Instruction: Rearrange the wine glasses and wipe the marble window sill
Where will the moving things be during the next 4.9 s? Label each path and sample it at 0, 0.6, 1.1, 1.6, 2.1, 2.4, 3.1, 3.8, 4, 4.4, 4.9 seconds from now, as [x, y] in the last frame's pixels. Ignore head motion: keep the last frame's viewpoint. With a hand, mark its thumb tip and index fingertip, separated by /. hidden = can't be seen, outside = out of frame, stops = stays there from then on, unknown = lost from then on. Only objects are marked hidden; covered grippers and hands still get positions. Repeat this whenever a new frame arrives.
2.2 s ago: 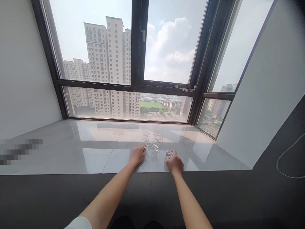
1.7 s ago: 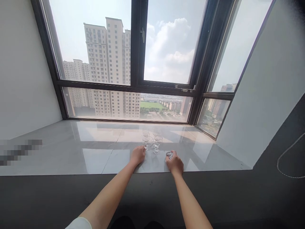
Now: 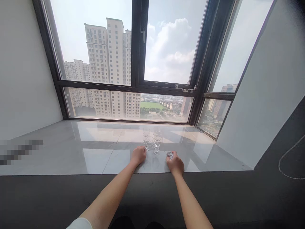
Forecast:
clear wine glass: [146, 141] [146, 141] [146, 141] [146, 141] [146, 141] [146, 141] [146, 141] [120, 130] [106, 133] [104, 134] [108, 134]
left hand: [146, 150]/[145, 153] [145, 149]/[145, 152] [145, 149]/[145, 152] [145, 150]/[145, 152] [145, 149]/[146, 152] [145, 149]/[146, 152] [145, 149]/[146, 151] [121, 138]/[122, 139] [106, 142]/[106, 142] [107, 143]/[107, 142] [108, 141]/[104, 142]

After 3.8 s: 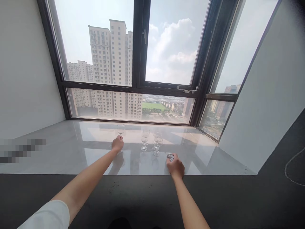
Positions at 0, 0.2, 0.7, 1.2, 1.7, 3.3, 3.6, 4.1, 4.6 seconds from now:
clear wine glass: [121, 132] [106, 135] [105, 135] [108, 135] stops
clear wine glass: [144, 141] [144, 141] [144, 141] [144, 141] [144, 141] [102, 142] stops
left hand: [121, 140]/[122, 141] [107, 143]/[106, 144] [108, 144]/[107, 143] [109, 142]/[105, 143] [131, 146]/[129, 145] [108, 135]/[102, 136] [107, 136]/[101, 137] [105, 146]/[98, 144] [124, 165]/[119, 161]

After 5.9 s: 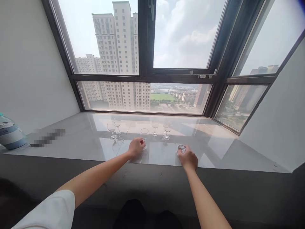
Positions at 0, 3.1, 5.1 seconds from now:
clear wine glass: [144, 137] [109, 134] [108, 135]
left hand: [143, 143]/[143, 145] [111, 140]/[109, 142] [111, 141]/[110, 142]

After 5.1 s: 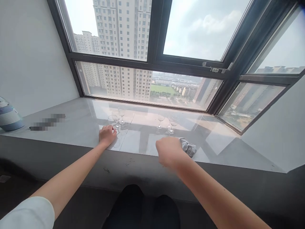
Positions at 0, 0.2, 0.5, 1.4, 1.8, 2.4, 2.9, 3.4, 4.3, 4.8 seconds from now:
clear wine glass: [160, 121] [160, 121] [160, 121] [160, 121] [160, 121] [159, 119] [145, 118] [134, 117] [129, 117] [129, 117]
gray cloth: [188, 148] [186, 146] [183, 143] stops
left hand: [115, 129]/[114, 131] [114, 129]/[113, 131] [114, 129]/[112, 131] [127, 131]/[123, 137] [157, 130]/[156, 128] [159, 130]/[160, 126] [148, 128]/[147, 127] [137, 126]/[135, 125] [135, 124]/[131, 123] [134, 124]/[130, 121]
right hand: [162, 149]/[166, 146] [174, 145]/[180, 141] [183, 145]/[186, 141] [187, 145]/[184, 140] [184, 145]/[184, 140] stops

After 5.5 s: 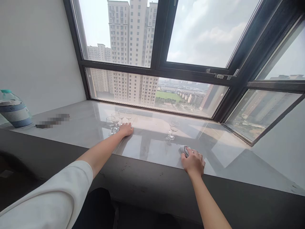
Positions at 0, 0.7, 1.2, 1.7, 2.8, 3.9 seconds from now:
clear wine glass: [172, 132] [172, 132] [172, 132] [173, 132] [140, 128] [126, 127]
left hand: [133, 128]/[130, 124] [133, 128]/[130, 124] [146, 133]/[143, 127] [178, 143]/[175, 139] [145, 140]/[143, 137] [131, 134]/[126, 133]

